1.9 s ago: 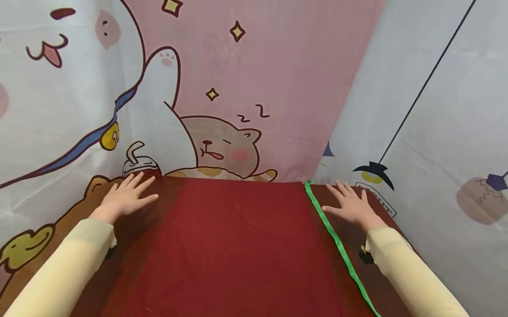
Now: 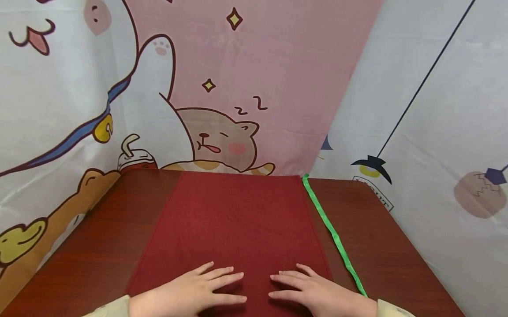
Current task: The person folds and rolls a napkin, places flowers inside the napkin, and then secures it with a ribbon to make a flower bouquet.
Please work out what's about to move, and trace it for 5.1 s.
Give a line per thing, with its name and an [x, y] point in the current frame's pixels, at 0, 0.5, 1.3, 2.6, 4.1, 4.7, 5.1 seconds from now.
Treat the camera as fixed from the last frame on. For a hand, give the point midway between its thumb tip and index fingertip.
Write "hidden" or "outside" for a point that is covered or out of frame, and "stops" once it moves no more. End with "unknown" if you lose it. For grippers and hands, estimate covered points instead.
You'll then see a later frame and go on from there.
left hand: [239, 313] outside outside outside [221, 299] [222, 283] [221, 275]
right hand: [287, 313] [295, 316] outside [305, 274] [308, 229] [295, 212] [286, 204]

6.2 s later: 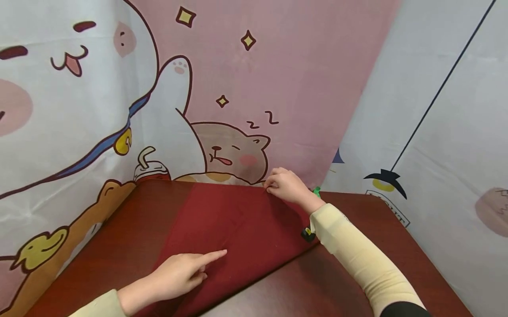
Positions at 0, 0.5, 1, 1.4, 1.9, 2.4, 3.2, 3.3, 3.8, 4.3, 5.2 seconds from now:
dark red cloth napkin: [240, 240] [238, 240] [235, 237] [233, 237] [228, 236] [225, 234] [222, 230] [221, 230] [218, 229] stops
left hand: [220, 265] [212, 264] [205, 258] [201, 255] [195, 252] [190, 248] [184, 238] [183, 237] [179, 236] [176, 234] [175, 240]
right hand: [272, 190] [262, 181] [254, 177] [249, 176] [241, 174] [235, 172] [230, 166] [229, 165] [226, 163] [224, 165] [219, 173]

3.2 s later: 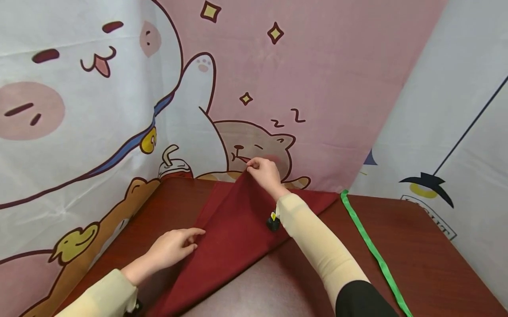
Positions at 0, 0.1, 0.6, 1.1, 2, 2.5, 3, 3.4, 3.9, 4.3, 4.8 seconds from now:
dark red cloth napkin: [244, 233] [244, 233] [240, 232] [238, 231] [237, 231] [235, 231] [234, 230] [233, 228] stops
left hand: [206, 240] [205, 239] [201, 237] [198, 235] [197, 241] [197, 241] [195, 242] stops
right hand: [252, 166] [252, 165] [249, 164] [246, 165] [241, 173] [238, 172] [233, 174] [229, 177] [225, 179] [225, 183] [224, 184]

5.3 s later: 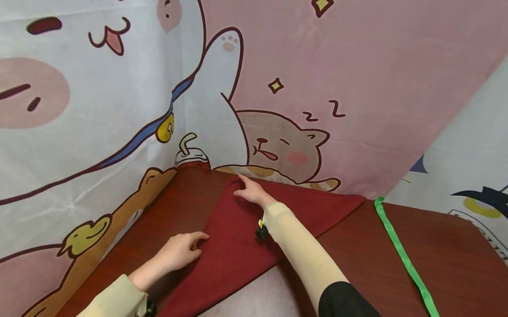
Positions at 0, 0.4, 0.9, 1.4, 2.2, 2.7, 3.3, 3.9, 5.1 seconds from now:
left hand: [209, 245] [210, 246] [209, 246] [209, 250] [193, 298] [187, 315] outside outside outside
right hand: [242, 183] [240, 182] [239, 184] [240, 189] [244, 233] [212, 298] outside outside [250, 292]

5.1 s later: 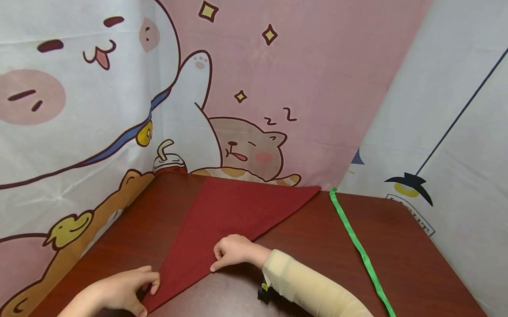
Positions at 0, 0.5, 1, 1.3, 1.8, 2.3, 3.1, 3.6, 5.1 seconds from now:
right hand: [223, 267] [240, 257] [254, 247] [266, 238] [288, 222] [304, 208] [313, 199] [317, 197] [167, 303]

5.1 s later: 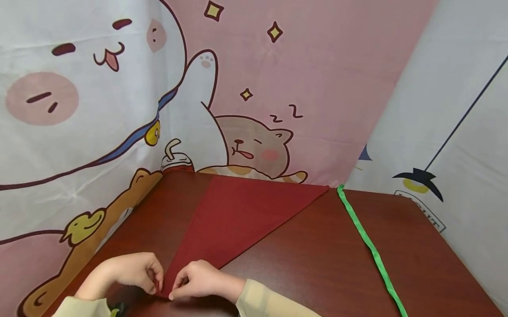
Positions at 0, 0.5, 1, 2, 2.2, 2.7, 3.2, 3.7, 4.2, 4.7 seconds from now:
left hand: [160, 293] [173, 280] [176, 282] [176, 285] [175, 285] [176, 288] [166, 298] [167, 299] [169, 299] [177, 290]
right hand: [178, 298] [182, 283] [183, 284] [178, 295] [179, 293] [181, 290] [181, 292] [183, 289] [183, 293] [181, 294]

